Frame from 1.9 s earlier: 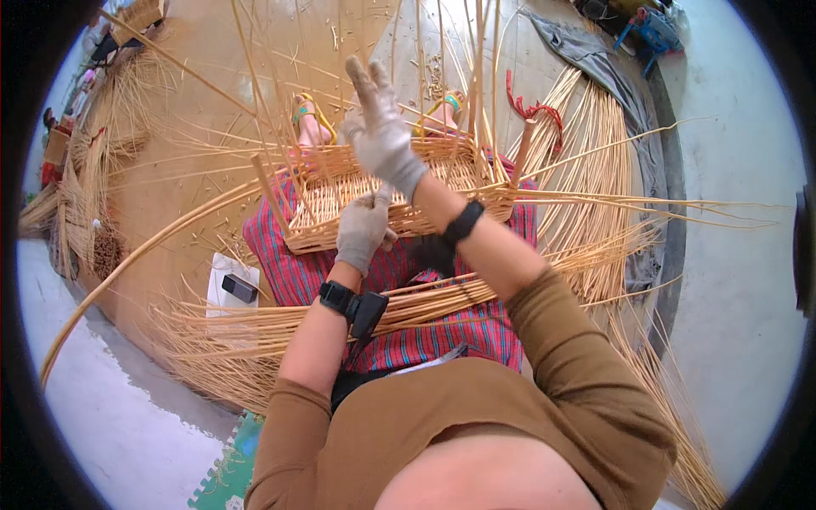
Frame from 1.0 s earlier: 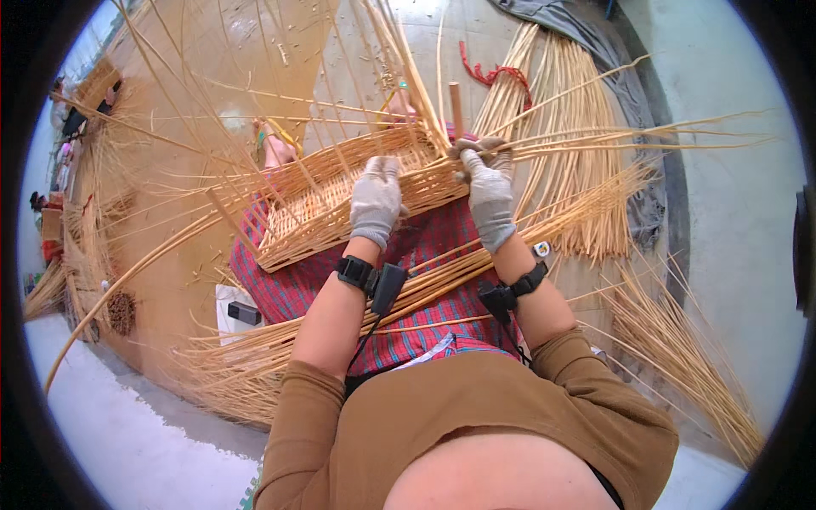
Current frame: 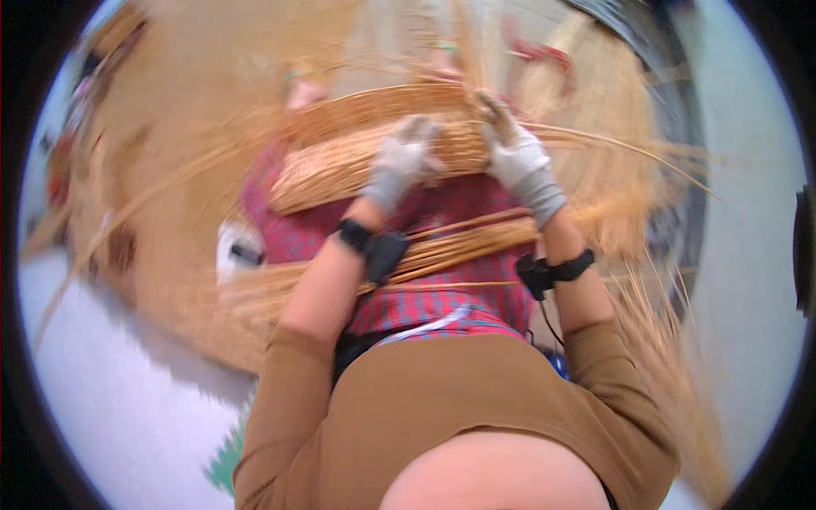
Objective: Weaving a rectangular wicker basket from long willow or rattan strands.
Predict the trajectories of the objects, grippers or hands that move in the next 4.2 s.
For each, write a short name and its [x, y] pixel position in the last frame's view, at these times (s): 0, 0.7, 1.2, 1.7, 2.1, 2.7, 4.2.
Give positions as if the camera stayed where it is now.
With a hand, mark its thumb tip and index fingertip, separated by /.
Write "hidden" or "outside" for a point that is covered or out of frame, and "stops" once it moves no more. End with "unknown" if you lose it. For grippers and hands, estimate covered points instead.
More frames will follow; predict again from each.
rectangular wicker basket: [372, 147] [394, 146] [394, 146] [394, 146] [399, 142] [395, 141] [413, 141]
single long willow strand: hidden [370, 250] [388, 189] [404, 212] [397, 358] [412, 332] [161, 12]
left hand: [435, 140]/[438, 134] [287, 280]/[280, 263] [299, 219]/[301, 212] [239, 197]/[218, 186] [279, 187]/[277, 169] [257, 138]/[287, 144] [307, 162]/[306, 154]
right hand: [481, 124]/[484, 104] [519, 208]/[508, 202] [653, 164]/[657, 147] [281, 209]/[278, 220] [265, 308]/[266, 289] [284, 272]/[279, 260] [283, 96]/[282, 65]

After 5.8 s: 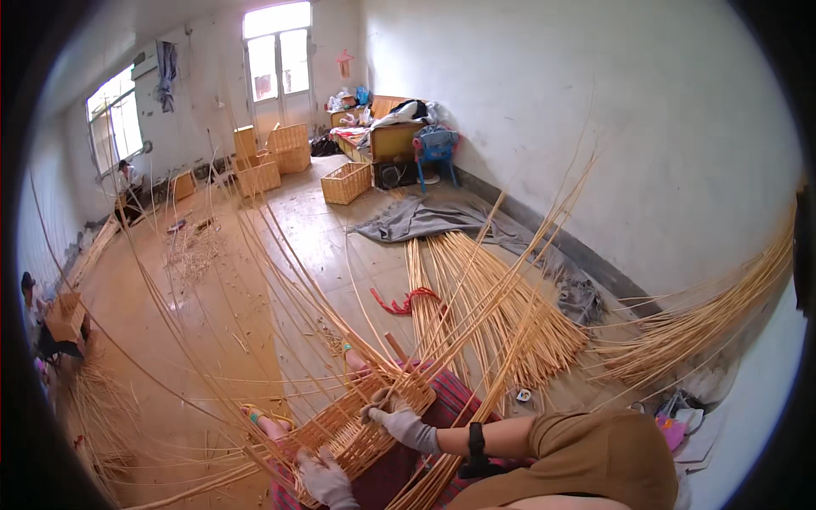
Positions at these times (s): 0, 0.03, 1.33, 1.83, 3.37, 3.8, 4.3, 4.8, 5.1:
rectangular wicker basket: [357, 431] [358, 432] [361, 431] [348, 452] [363, 437] [352, 449] [356, 435] [355, 433] [343, 439]
left hand: [319, 449]/[312, 449] [320, 452]/[315, 455] [323, 435]/[310, 440] [360, 420]/[366, 429] [418, 389]/[393, 366] [379, 409]/[374, 391] [368, 309]/[355, 312] [417, 403]/[401, 376] [412, 391]/[389, 352]
right hand: [375, 409]/[380, 401] [372, 412]/[377, 402] [399, 373]/[402, 369] [322, 387]/[311, 352] [441, 300]/[434, 302] [379, 407]/[364, 397] [388, 383]/[403, 368] [389, 369]/[395, 361] [415, 362]/[408, 346]

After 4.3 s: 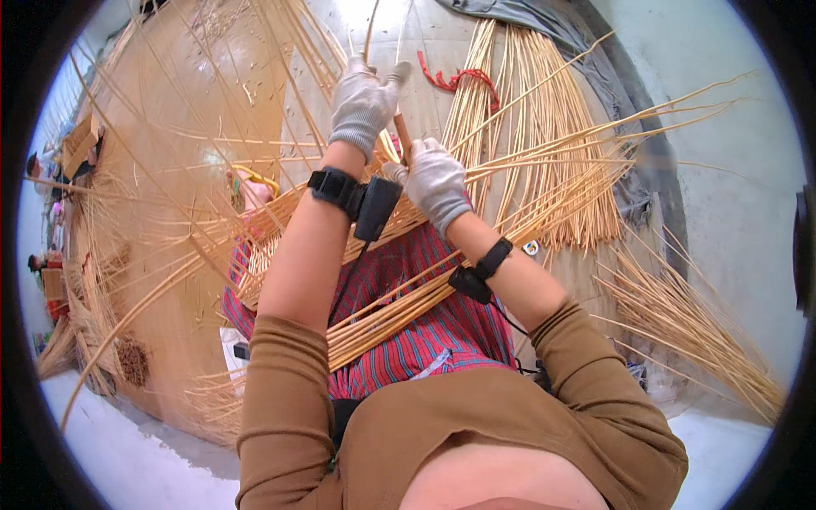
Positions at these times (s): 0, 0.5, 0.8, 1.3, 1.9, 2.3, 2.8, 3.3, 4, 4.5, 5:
rectangular wicker basket: [325, 223] [321, 223] [309, 225] [224, 270] [297, 229] [362, 151] [454, 95] [372, 105] [322, 151] [309, 157] [325, 251]
left hand: [395, 63]/[377, 62] [411, 209]/[404, 167] [413, 189]/[402, 128] [295, 204]/[185, 147] [478, 327]/[516, 287] [553, 296]/[604, 232] [561, 241]/[584, 191] [307, 113]/[296, 91] [255, 161]/[264, 161] [241, 176]/[237, 157] [268, 299]/[247, 297]
right hand: [389, 168]/[416, 153] [398, 149]/[411, 141] [430, 156]/[430, 130] [470, 157]/[464, 147] [436, 30]/outside [487, 62]/[479, 44] [572, 151]/[578, 131] [451, 70]/[451, 61] [358, 87]/[388, 85] [356, 79]/[380, 81] [368, 208]/[394, 143]

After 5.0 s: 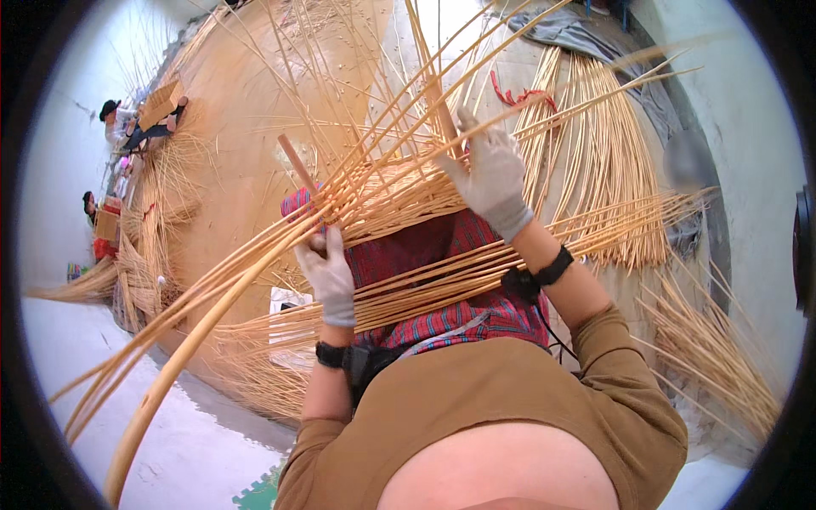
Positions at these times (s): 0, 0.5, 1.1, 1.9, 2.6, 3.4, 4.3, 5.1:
rectangular wicker basket: [398, 194] [396, 181] [388, 179] [378, 196] [399, 184] [404, 181] [404, 181] [386, 147]
small tape measure: [580, 259] [580, 259] [580, 259] [580, 259] [557, 282] [430, 284] [493, 214] [457, 95]
left hand: [338, 231]/[319, 227] [400, 219]/[377, 181] [392, 202]/[374, 167] [299, 228]/[303, 210] [346, 232]/[327, 202] [415, 263]/[419, 261] [346, 260]/[353, 254] [293, 142]/[309, 125]
right hand: [438, 161]/[463, 119] [428, 213]/[428, 149] [416, 197]/[423, 148] [557, 280]/[566, 274] [550, 277]/[549, 279] [420, 277]/[415, 244] [479, 211]/[482, 214] [433, 94]/[441, 93]

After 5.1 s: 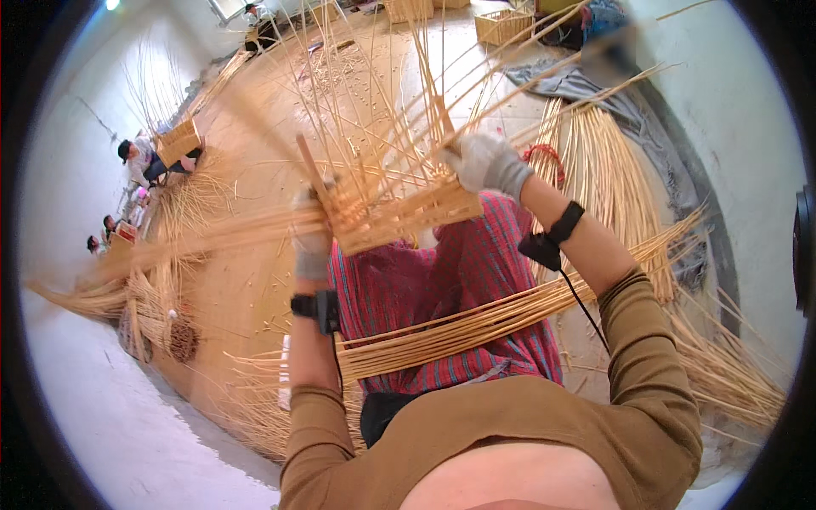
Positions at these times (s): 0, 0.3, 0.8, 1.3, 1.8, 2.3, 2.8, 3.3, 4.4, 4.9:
rectangular wicker basket: [398, 204] [421, 166] [429, 174] [428, 152] [394, 176] [407, 235] [405, 231] [408, 229] [414, 237] [414, 237]
small tape measure: [462, 156] [480, 91] [494, 125] [509, 112] [458, 123] [456, 206] [483, 250] [492, 280] [474, 311] [511, 217]
left hand: [312, 196]/[327, 181] [310, 148]/[330, 125] [338, 161]/[353, 160] [352, 151]/[358, 147] [297, 156]/[318, 147] [329, 230]/[343, 223] [349, 251]/[338, 235] [348, 256]/[333, 237] [410, 317]/[406, 301] [352, 290]/[353, 278]
right hand: [440, 154]/[448, 153] [454, 104]/[463, 97] [472, 127]/[480, 125] [494, 122]/[510, 124] [440, 121]/[450, 126] [450, 204]/[454, 204] [472, 232]/[460, 243] [479, 257]/[470, 279] [464, 309]/[469, 313] [490, 217]/[491, 217]

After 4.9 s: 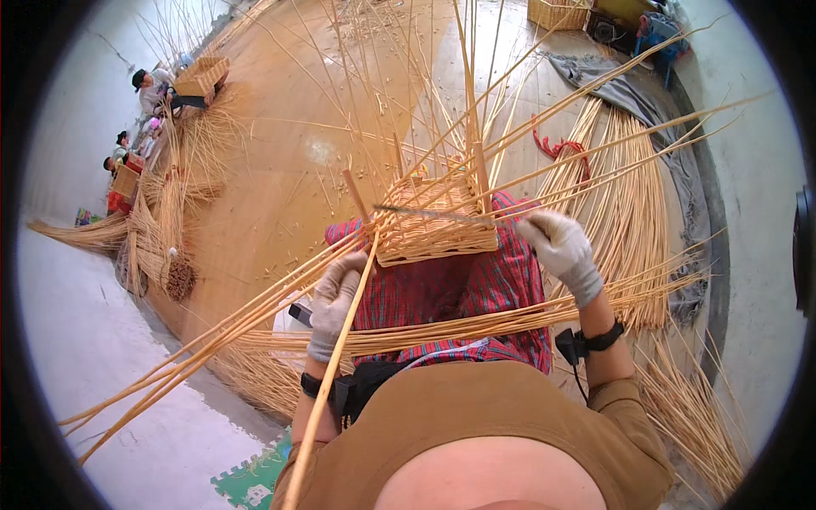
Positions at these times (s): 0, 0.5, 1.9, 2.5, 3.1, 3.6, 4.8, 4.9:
rectangular wicker basket: [433, 219] [433, 219] [433, 219] [438, 218] [430, 227] [438, 219] [463, 207] [463, 209]
small tape measure: [535, 227] [504, 145] [498, 314] stops
left hand: [365, 274]/[368, 261] [348, 178]/[345, 169] [416, 285]/[406, 257] [404, 187]/[371, 177] [415, 207]/[381, 190] [426, 256]/[415, 251] [428, 227]/[425, 235] [438, 222]/[433, 230]
right hand: [518, 231]/[518, 229] [488, 147]/[497, 144] [470, 298]/[465, 276] [420, 183]/[421, 199] [363, 157]/[368, 147] [479, 271]/[465, 253] [415, 116]/[438, 83] [435, 95]/[469, 70]

